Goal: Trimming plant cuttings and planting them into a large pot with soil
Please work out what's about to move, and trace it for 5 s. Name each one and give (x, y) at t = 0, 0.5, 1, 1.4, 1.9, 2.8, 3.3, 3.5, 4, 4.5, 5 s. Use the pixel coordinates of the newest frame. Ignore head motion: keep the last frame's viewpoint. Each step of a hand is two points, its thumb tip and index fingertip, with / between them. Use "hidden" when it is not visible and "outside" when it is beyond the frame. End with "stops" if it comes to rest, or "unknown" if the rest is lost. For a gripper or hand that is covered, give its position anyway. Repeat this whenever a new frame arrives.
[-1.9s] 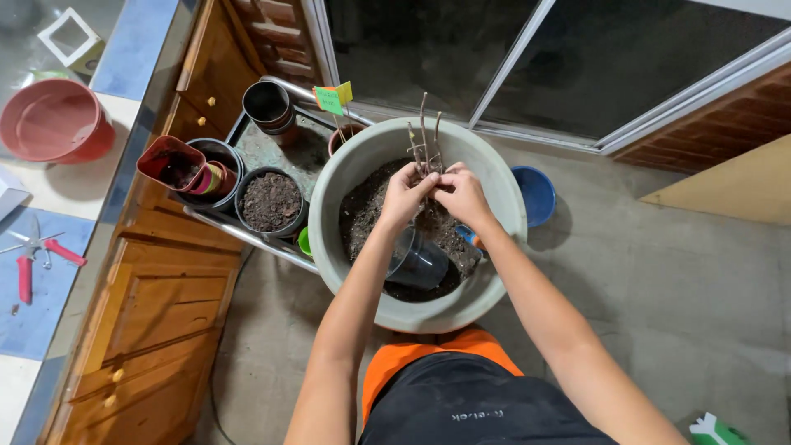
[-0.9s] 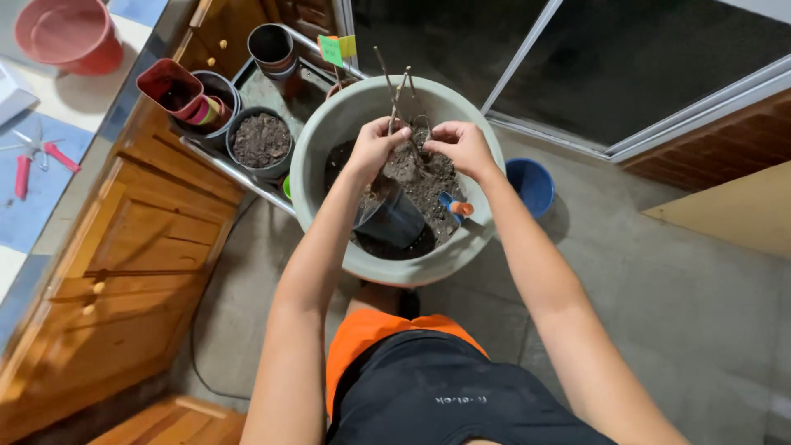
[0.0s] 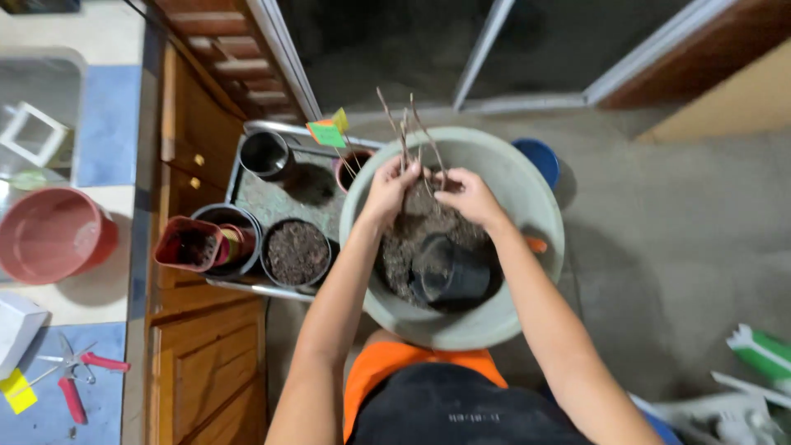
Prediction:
bunch of bare rooted twigs: (414, 155) (434, 156) (433, 160) (416, 150) (432, 146) (467, 148) (456, 152) (455, 152) (448, 148) (425, 151) (439, 154)
left hand: (420, 163)/(417, 167) (452, 177)/(439, 177) (443, 176)/(435, 176) (437, 166)/(428, 165) (455, 168)/(443, 165) (440, 171)/(447, 170) (448, 151)/(448, 140) (457, 155)/(460, 147) (456, 160)/(460, 153) (443, 146)/(441, 134) (449, 157)/(445, 144)
right hand: (433, 197)/(435, 175) (451, 184)/(456, 171) (451, 179)/(450, 171) (476, 181)/(482, 170) (493, 168)/(486, 164) (475, 156)/(482, 158) (468, 182)/(471, 180) (456, 171)/(459, 175) (451, 174)/(454, 170) (473, 175)/(473, 172) (433, 187)/(438, 177)

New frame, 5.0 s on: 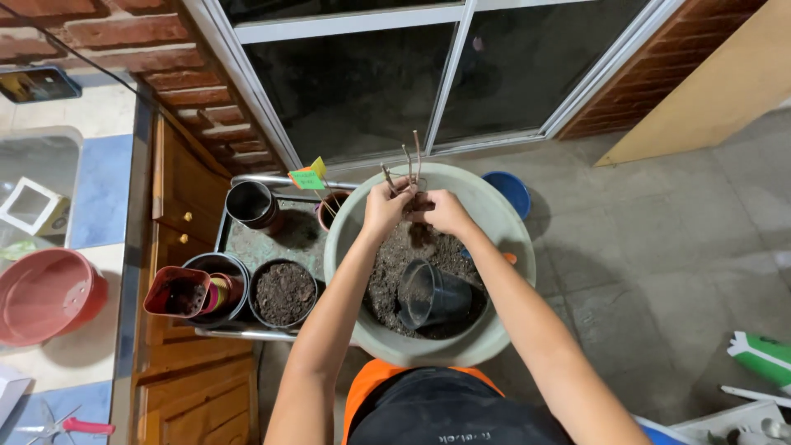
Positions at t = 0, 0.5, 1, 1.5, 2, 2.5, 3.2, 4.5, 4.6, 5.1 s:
bunch of bare rooted twigs: (407, 185) (416, 194) (424, 196) (411, 204) (431, 200) (449, 199) (448, 229) (448, 273) (459, 258) (610, 195)
left hand: (415, 186)/(411, 176) (389, 189)/(389, 181) (431, 192)/(432, 188) (424, 198)/(423, 189) (436, 207)/(435, 201) (443, 205)/(424, 158) (399, 203)/(436, 216) (417, 283)/(418, 282) (421, 285)/(420, 283) (418, 270)/(418, 265)
right hand: (405, 215)/(409, 206) (450, 202)/(455, 192) (422, 222)/(427, 215) (413, 227)/(419, 224) (443, 209)/(457, 177) (452, 184)/(457, 177) (464, 217)/(469, 211) (458, 291)/(454, 283) (473, 278)/(473, 271) (631, 214)/(632, 210)

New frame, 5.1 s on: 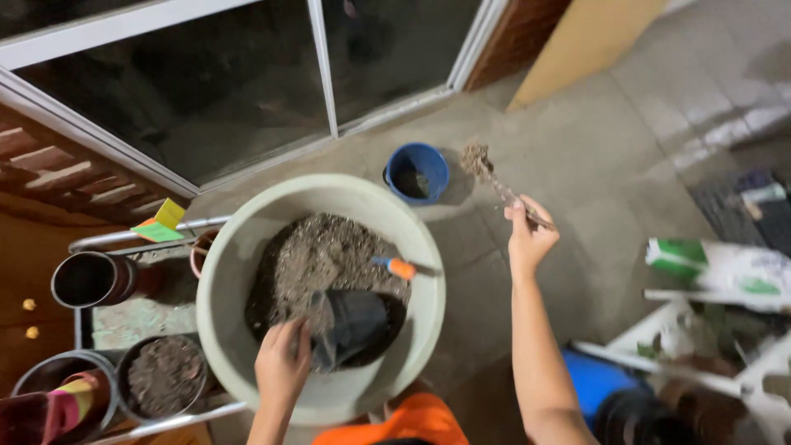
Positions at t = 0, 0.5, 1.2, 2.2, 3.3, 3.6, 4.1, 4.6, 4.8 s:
left hand: (304, 328)/(306, 320) (311, 331)/(306, 326) (297, 309)/(289, 295) outside outside outside outside outside outside
right hand: (520, 204)/(521, 198) (445, 167)/(466, 155) (369, 296)/(344, 267) outside outside outside outside outside outside

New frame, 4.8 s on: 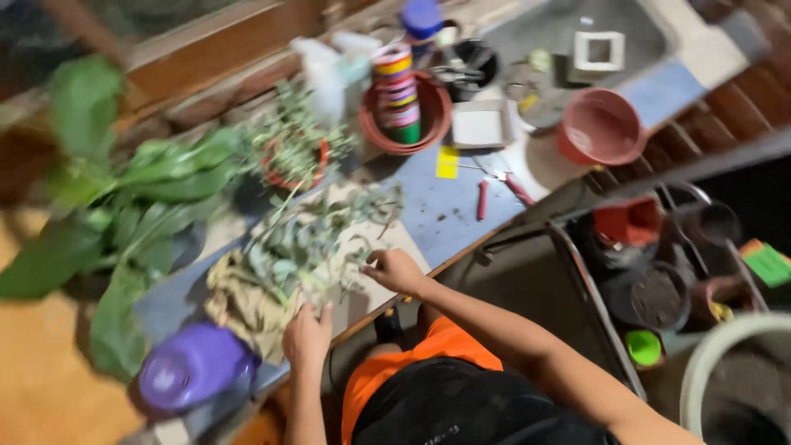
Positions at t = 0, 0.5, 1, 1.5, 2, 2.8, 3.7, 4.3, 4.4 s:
small orange pot with black interior: (714, 225) (714, 225) (708, 228) (693, 237) (699, 248) outside outside outside outside
left hand: (328, 305)/(317, 309) (489, 255)/(479, 245) (683, 301)/(680, 292) (684, 233)/(674, 231) (661, 258)/(648, 243) (778, 361)/(781, 340) (774, 409)/(741, 375) (751, 412)/(746, 392) (742, 395)/(732, 375)
right hand: (358, 269)/(367, 267) (633, 306)/(633, 304) (695, 245)/(710, 238) (697, 243)/(696, 244) (724, 260)/(727, 256) outside outside outside outside

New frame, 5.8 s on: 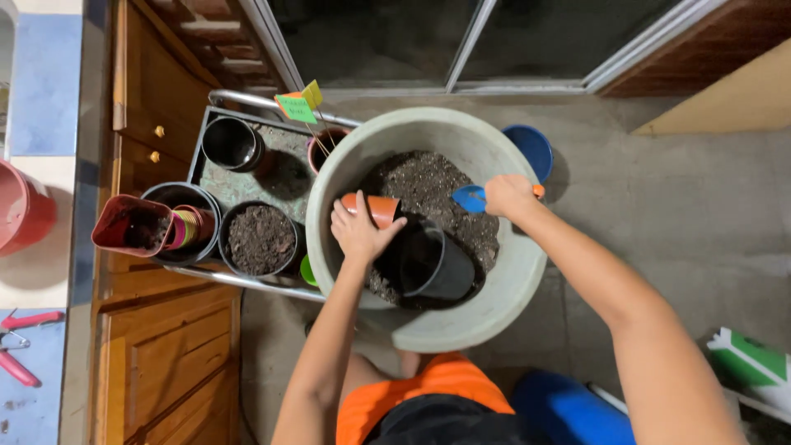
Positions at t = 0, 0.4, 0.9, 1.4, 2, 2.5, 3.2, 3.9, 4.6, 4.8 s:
small orange pot with black interior: (371, 211) (372, 208) (371, 193) (384, 184) (384, 186) (382, 182) (380, 176) (388, 185) (361, 187) (365, 186)
blue trowel with orange handle: (489, 195) (467, 196) (470, 217) (512, 211) (483, 160) (485, 185) (488, 212) (483, 144) (452, 209) (465, 214)
left hand: (406, 222)/(359, 191) (398, 218)/(351, 196) (388, 196)/(343, 180) (399, 192)/(358, 170) (373, 191)/(367, 188) (369, 189)/(353, 175) (370, 182)/(347, 171) (374, 194)/(362, 178) (346, 196)/(339, 177) (350, 193)/(344, 175)
right hand: (494, 199)/(499, 203) (465, 196)/(477, 209) (462, 217)/(467, 229) (502, 209)/(510, 223) (486, 168)/(493, 169) (489, 193)/(496, 200) (481, 204)/(485, 223) (498, 154)/(506, 163) (448, 208)/(457, 222) (470, 214)/(475, 232)

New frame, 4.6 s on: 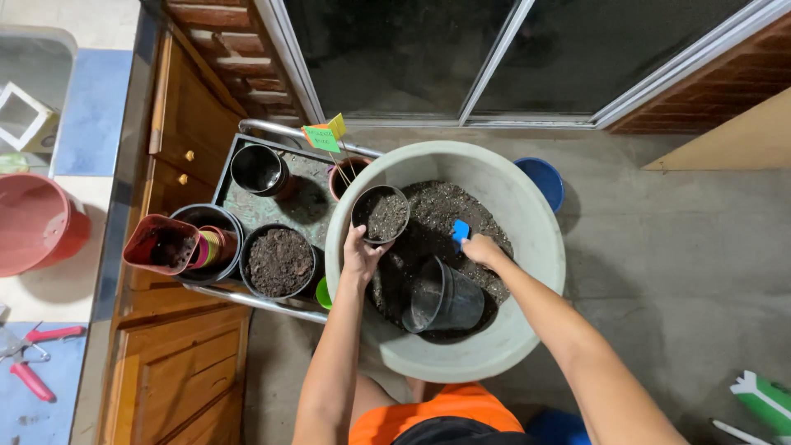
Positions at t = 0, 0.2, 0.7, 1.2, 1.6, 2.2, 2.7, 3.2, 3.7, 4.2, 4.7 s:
small orange pot with black interior: (379, 215) (383, 215) (419, 212) (404, 216) (424, 241) (187, 360) outside outside stops
blue trowel with orange handle: (467, 239) (481, 244) (493, 207) (476, 247) (518, 272) hidden hidden hidden hidden hidden hidden
left hand: (364, 223)/(358, 205) (369, 220)/(363, 203) (407, 222)/(397, 201) (385, 222)/(380, 202) (397, 238)/(394, 228) outside outside outside outside outside outside
right hand: (462, 238)/(471, 252) (485, 245)/(489, 263) (496, 202)/(522, 216) (466, 239)/(476, 225) (436, 229)/(439, 226) (170, 356)/(183, 350) outside outside outside outside outside

